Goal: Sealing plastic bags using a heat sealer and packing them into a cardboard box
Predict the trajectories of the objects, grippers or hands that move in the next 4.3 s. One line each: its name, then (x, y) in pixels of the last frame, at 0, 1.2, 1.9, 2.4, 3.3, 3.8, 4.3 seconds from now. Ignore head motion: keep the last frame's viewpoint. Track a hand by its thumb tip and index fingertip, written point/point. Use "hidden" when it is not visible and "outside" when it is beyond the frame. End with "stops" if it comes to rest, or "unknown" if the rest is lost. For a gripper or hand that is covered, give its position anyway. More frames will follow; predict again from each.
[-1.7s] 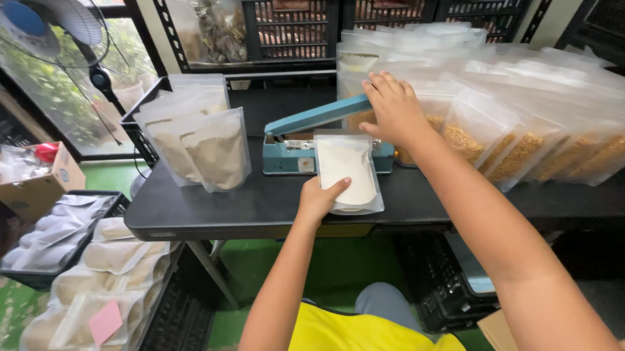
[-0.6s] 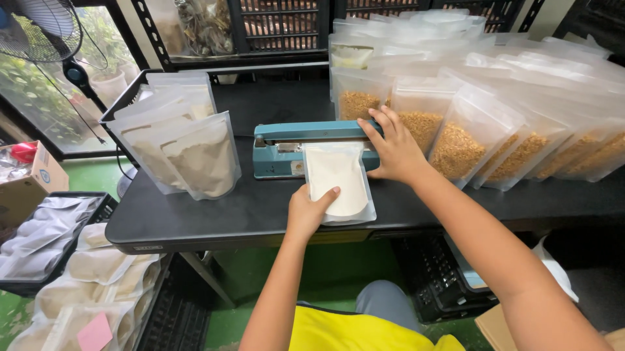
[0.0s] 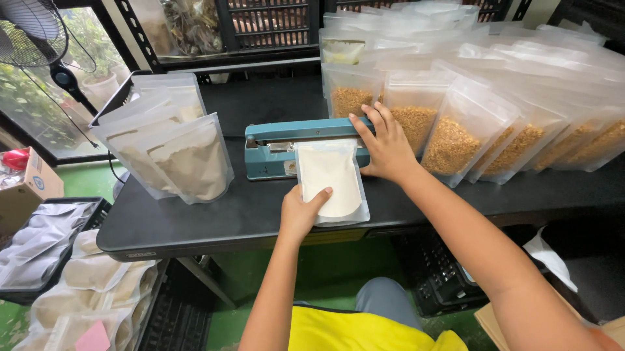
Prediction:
clear pouch of white powder: (331, 182) (335, 183) (335, 181) (335, 179) (263, 183) (179, 168) (158, 169)
teal heat sealer: (307, 148) (311, 149) (312, 146) (311, 143) (341, 132) stops
left hand: (336, 188)/(316, 188) (337, 189)/(318, 190) (337, 189)/(316, 188) (336, 190)/(316, 186) (261, 220)/(244, 199) (200, 221)/(181, 211) (199, 225)/(173, 209)
right hand: (359, 163)/(350, 115) (358, 156)/(356, 123) (362, 156)/(358, 123) (359, 157)/(356, 117) (247, 147)/(250, 148) (142, 141)/(152, 141) (151, 169)/(134, 145)

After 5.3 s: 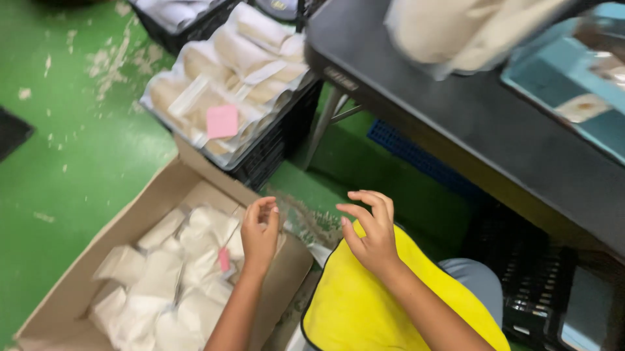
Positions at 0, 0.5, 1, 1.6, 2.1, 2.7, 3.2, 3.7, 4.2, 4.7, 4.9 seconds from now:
clear pouch of white powder: hidden (204, 259) (204, 259) (204, 259) (212, 253) (211, 262) (304, 257) outside (502, 338) (474, 342) (463, 337)
yellow towel with dark trim: (391, 302) (391, 302) (391, 302) (391, 302) (391, 302) (391, 302) (391, 302) (391, 302) (391, 302) (381, 315) (374, 312)
left hand: (274, 210)/(273, 201) (224, 234)/(218, 228) (223, 248)/(217, 246) (212, 276)/(189, 279) (229, 266)/(225, 273) (212, 250)/(225, 267) (284, 284)/(274, 262) (485, 337)/(491, 337) (499, 349)/outside outside outside
right hand: (344, 217)/(338, 207) (259, 242)/(244, 220) (244, 246)/(232, 230) (252, 255)/(245, 236) (250, 262)/(241, 241) (254, 262)/(232, 255) (354, 269)/(332, 254) outside (531, 350)/(536, 326) outside outside

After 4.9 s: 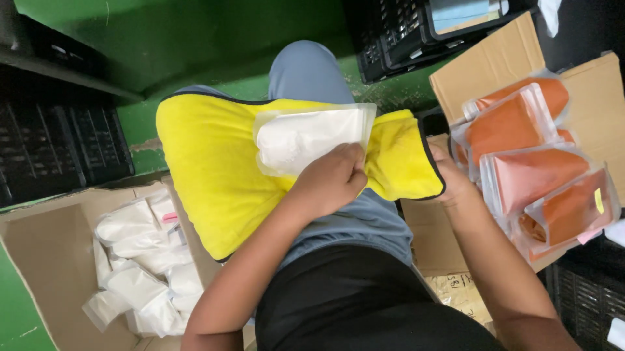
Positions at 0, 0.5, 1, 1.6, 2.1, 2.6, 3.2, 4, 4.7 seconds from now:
clear pouch of white powder: (312, 138) (320, 147) (317, 150) (320, 167) (320, 164) (314, 164) stops
yellow towel with dark trim: (273, 171) (261, 163) (256, 164) (258, 159) (257, 161) stops
left hand: (364, 176)/(355, 172) (363, 193)/(363, 184) (371, 192)/(359, 188) (365, 137)/(358, 127) (366, 131)/(359, 140) (357, 127)/(353, 136) (352, 122)/(349, 132) (355, 126)/(353, 138) (348, 124)/(338, 141)
right hand: (428, 153)/(408, 149) (367, 187)/(363, 165) (370, 159)/(365, 150) (375, 148)/(374, 142) (376, 144)/(374, 145) (374, 143)/(365, 143) (369, 130)/(360, 146) (365, 150)/(367, 138) (363, 137)/(363, 157)

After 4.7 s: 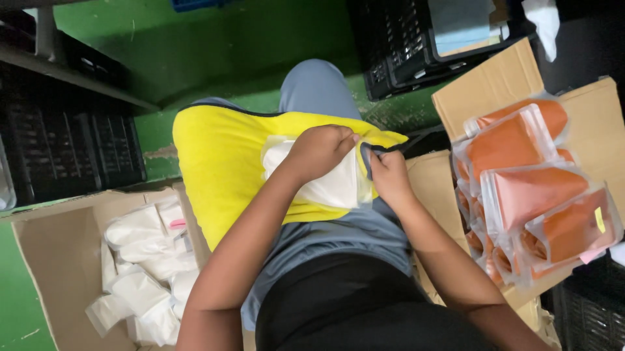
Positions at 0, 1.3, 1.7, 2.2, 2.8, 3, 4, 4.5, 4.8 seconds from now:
clear pouch of white powder: (320, 174) (310, 164) (325, 165) (328, 169) (330, 179) (329, 179) (326, 181) stops
left hand: (355, 137)/(345, 153) (355, 136)/(343, 138) (372, 189)/(366, 189) (393, 220)/(384, 196) (369, 139)/(359, 151) (369, 138)/(363, 146) (365, 142)/(360, 150) (360, 138)/(354, 151) (359, 138)/(352, 150)
right hand: (369, 151)/(369, 170) (353, 194)/(344, 182) (397, 150)/(396, 141) (396, 165)/(395, 154) (380, 170)/(378, 156) (374, 183)/(375, 159) (376, 162)/(374, 147) (371, 150)/(370, 144) (367, 152)/(370, 142)

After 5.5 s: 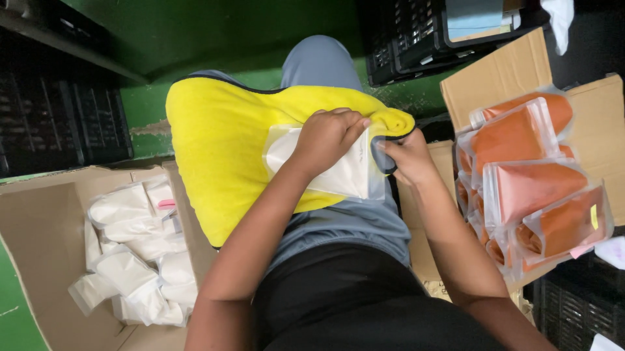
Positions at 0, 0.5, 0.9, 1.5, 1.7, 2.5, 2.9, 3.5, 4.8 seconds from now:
clear pouch of white powder: (327, 164) (322, 163) (322, 162) (320, 161) (320, 161) (322, 163) (318, 154) (321, 157) (328, 155)
yellow towel with dark trim: (262, 151) (261, 151) (259, 151) (258, 152) (259, 151) (260, 154) (256, 155) (261, 152) (319, 240)
left hand: (365, 119)/(359, 135) (355, 118)/(346, 133) (353, 118)/(345, 137) (352, 117)/(344, 134) (352, 117)/(347, 133) (356, 125)/(353, 132) (344, 112)/(343, 118) (352, 113)/(347, 120) (328, 131)/(329, 137)
right hand: (371, 142)/(374, 127) (367, 130)/(361, 123) (371, 130)/(366, 119) (366, 130)/(363, 118) (370, 129)/(367, 117) (363, 123)/(366, 120) (355, 135)/(360, 127) (367, 116)/(364, 116) (380, 156)/(379, 154)

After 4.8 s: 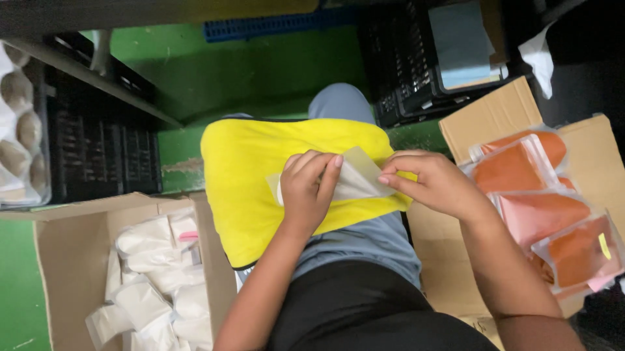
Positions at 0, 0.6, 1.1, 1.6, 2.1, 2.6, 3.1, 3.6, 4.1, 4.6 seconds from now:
clear pouch of white powder: (340, 178) (362, 105) outside outside outside outside outside stops
left hand: (340, 158)/(341, 163) (350, 162)/(311, 84) outside outside outside outside outside outside stops
right hand: (384, 180)/(383, 179) (408, 58)/(409, 59) outside outside outside outside outside outside outside outside

